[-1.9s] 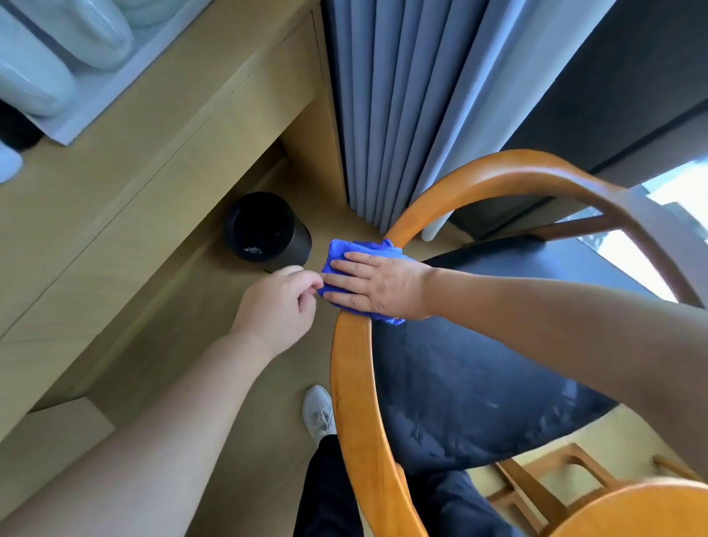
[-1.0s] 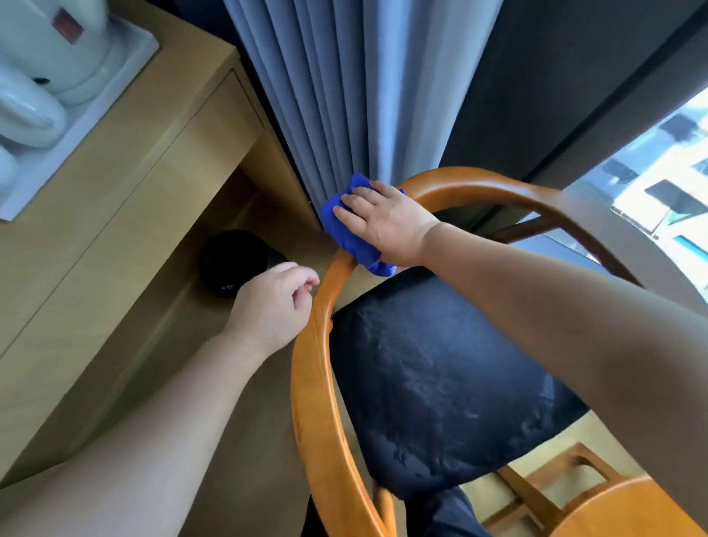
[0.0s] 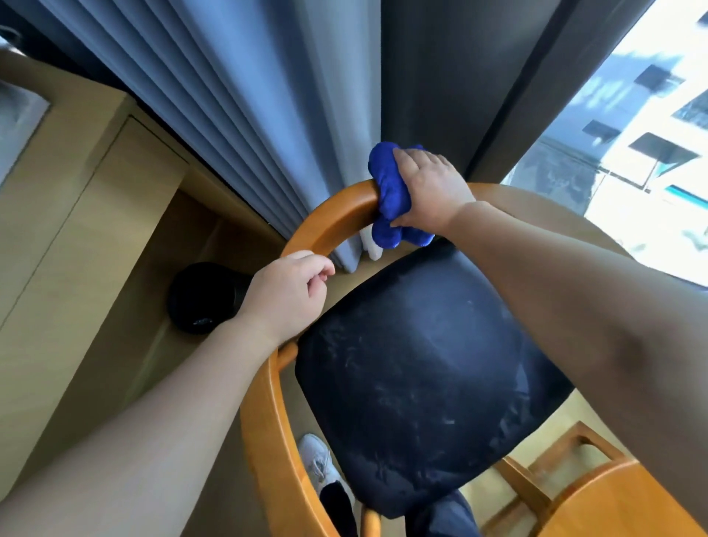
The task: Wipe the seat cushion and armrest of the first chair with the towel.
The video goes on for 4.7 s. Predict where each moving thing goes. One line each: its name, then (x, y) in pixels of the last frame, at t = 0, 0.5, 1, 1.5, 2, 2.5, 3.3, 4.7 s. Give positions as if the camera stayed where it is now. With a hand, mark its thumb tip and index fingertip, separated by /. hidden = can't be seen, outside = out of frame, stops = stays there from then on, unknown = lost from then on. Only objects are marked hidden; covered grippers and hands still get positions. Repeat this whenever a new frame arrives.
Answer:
blue towel: (396, 195) (466, 200) (544, 224) (619, 281) (674, 359) (554, 321) (330, 264) (302, 497)
left hand: (316, 272)/(331, 270) (357, 261)/(372, 264) (405, 277)/(419, 277) (461, 305)/(474, 304) (488, 337)/(500, 336) (300, 316)/(312, 274) (255, 318)/(284, 257) (138, 411)/(196, 348)
right hand: (393, 222)/(398, 150) (464, 217)/(477, 169) (520, 254)/(574, 182) (577, 306)/(666, 248) (626, 373)/outside (538, 317)/(559, 311) (315, 289)/(355, 241) (306, 517)/(296, 447)

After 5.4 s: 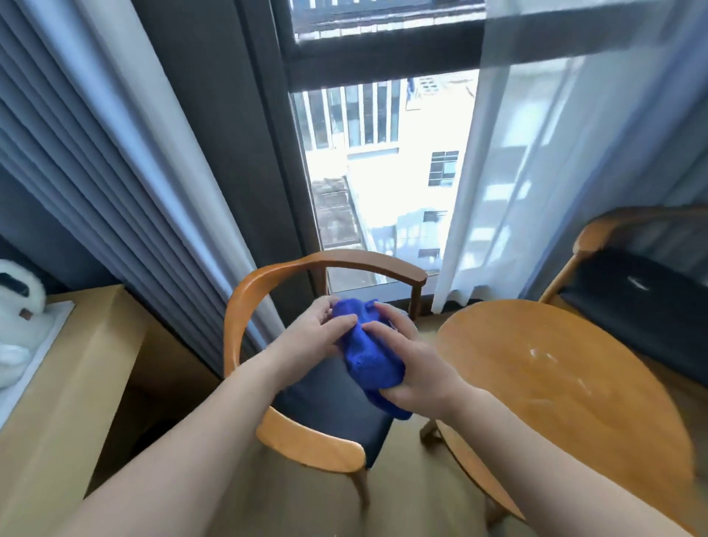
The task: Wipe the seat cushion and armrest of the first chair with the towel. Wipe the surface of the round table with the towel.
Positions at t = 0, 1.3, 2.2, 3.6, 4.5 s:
blue towel: (370, 354) outside outside (599, 380) (642, 451)
left hand: (355, 316)/(356, 306) outside outside (605, 478)/(574, 448) (592, 485)/(557, 459)
right hand: (366, 382)/(357, 324) outside outside (591, 401)/(560, 360) (638, 488)/(604, 452)

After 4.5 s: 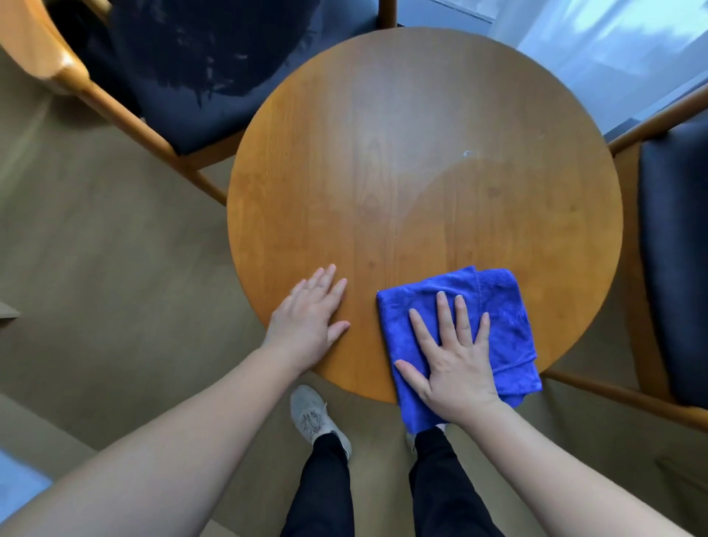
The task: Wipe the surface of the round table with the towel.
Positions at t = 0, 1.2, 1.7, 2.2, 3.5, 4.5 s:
blue towel: (456, 341) (400, 276) (363, 327) (354, 181) (299, 151) (413, 135)
left hand: (350, 316)/(345, 270) (298, 297)/(296, 252) (239, 287)/(259, 256) (227, 286)/(253, 252) (201, 251)/(214, 219) (336, 226)/(307, 165)
right hand: (399, 358)/(416, 310) (340, 270)/(356, 233) (312, 353)/(314, 311) (299, 197)/(302, 158) (245, 173)/(240, 137) (357, 127)/(369, 91)

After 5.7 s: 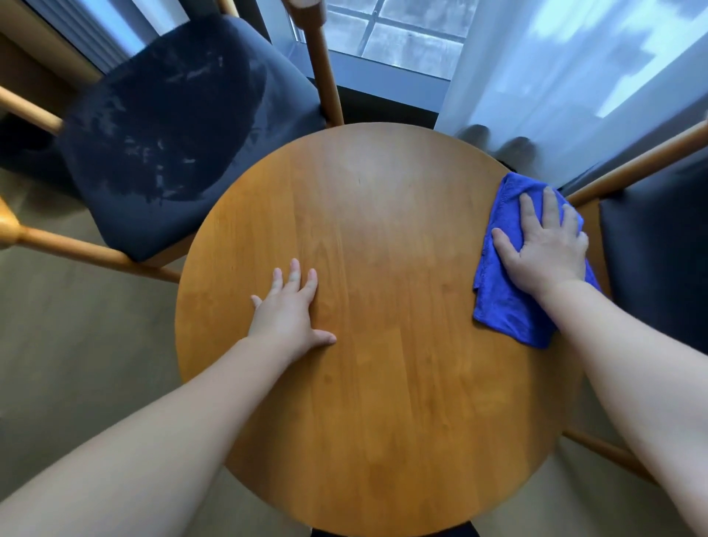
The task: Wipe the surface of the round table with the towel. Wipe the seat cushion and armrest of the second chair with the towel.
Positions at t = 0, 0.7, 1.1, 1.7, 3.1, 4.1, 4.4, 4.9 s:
blue towel: (531, 260) (428, 163) (353, 163) (406, 157) (547, 413) hidden hidden hidden
left hand: (338, 335)/(312, 263) (335, 333)/(312, 263) (333, 333)/(312, 265) (334, 334)/(311, 264) (352, 393)/(365, 349) unknown
right hand: (498, 230)/(529, 199) (371, 148)/(391, 116) (288, 155)/(308, 126) (349, 142)/(375, 118) (550, 368)/(611, 366) unknown

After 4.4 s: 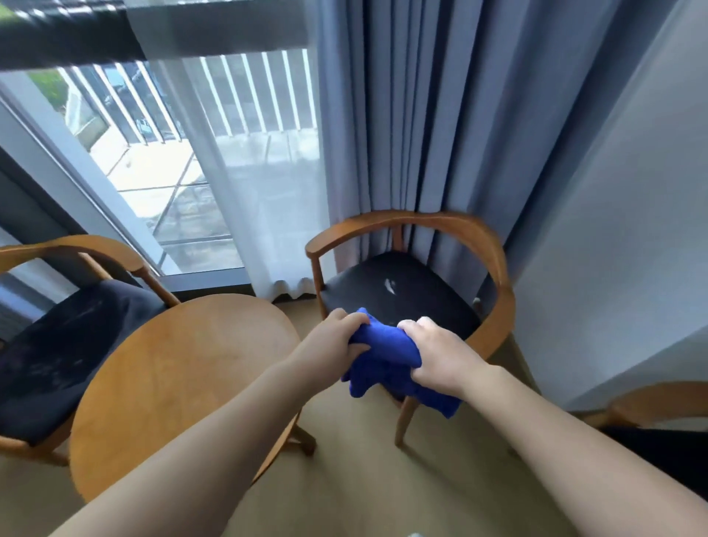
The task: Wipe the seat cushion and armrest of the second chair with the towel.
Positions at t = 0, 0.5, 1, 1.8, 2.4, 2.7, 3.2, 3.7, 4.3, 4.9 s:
blue towel: (389, 359) (416, 325) (410, 267) (407, 255) (387, 247) (377, 264) (378, 269) (357, 273) (350, 286) (348, 320)
left hand: (367, 341)/(372, 323) (388, 311)/(389, 302) (389, 261)/(389, 251) (390, 252)/(385, 243) (331, 238)/(328, 232) (329, 237)/(324, 232) (331, 236)/(325, 231) (329, 239)/(323, 234) (321, 243)/(321, 234) (322, 242)/(322, 234)
right hand: (415, 367)/(401, 339) (440, 324)/(424, 308) (424, 265)/(425, 262) (408, 254)/(411, 253) (393, 242)/(397, 242) (380, 282)/(388, 269) (372, 272)/(368, 260) (347, 277)/(346, 266) (350, 296)/(340, 285) (350, 333)/(338, 327)

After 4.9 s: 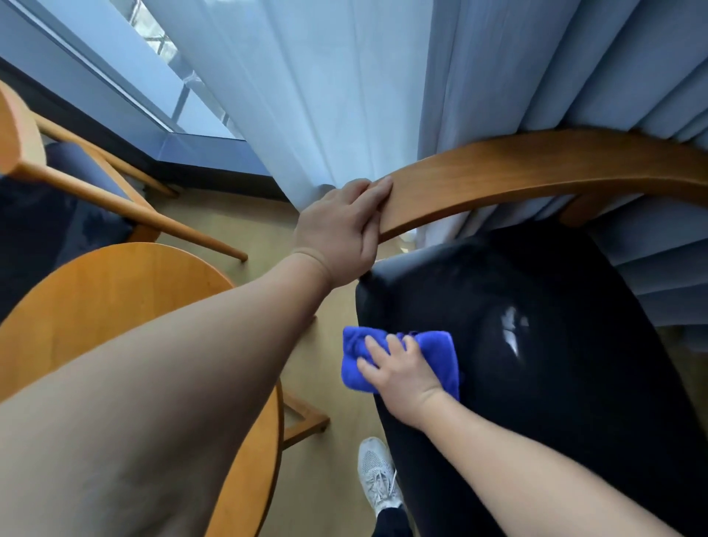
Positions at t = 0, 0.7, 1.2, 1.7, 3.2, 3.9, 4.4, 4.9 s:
blue towel: (400, 361) (532, 253) (497, 329) (483, 370) (628, 342) (540, 421) (655, 403) (436, 488)
left hand: (375, 212)/(387, 180) (379, 206)/(388, 170) (379, 211)/(388, 176) (382, 216)/(387, 177) (402, 217)/(392, 166) (422, 258)/(426, 217) (468, 351)/(492, 341) (467, 345)/(494, 345)
right hand: (394, 394)/(376, 370) (507, 253)/(508, 224) (485, 342)/(481, 308) (471, 388)/(462, 348) (604, 331)/(620, 308) (535, 427)/(544, 392) (635, 389)/(658, 364) (407, 496)/(428, 453)

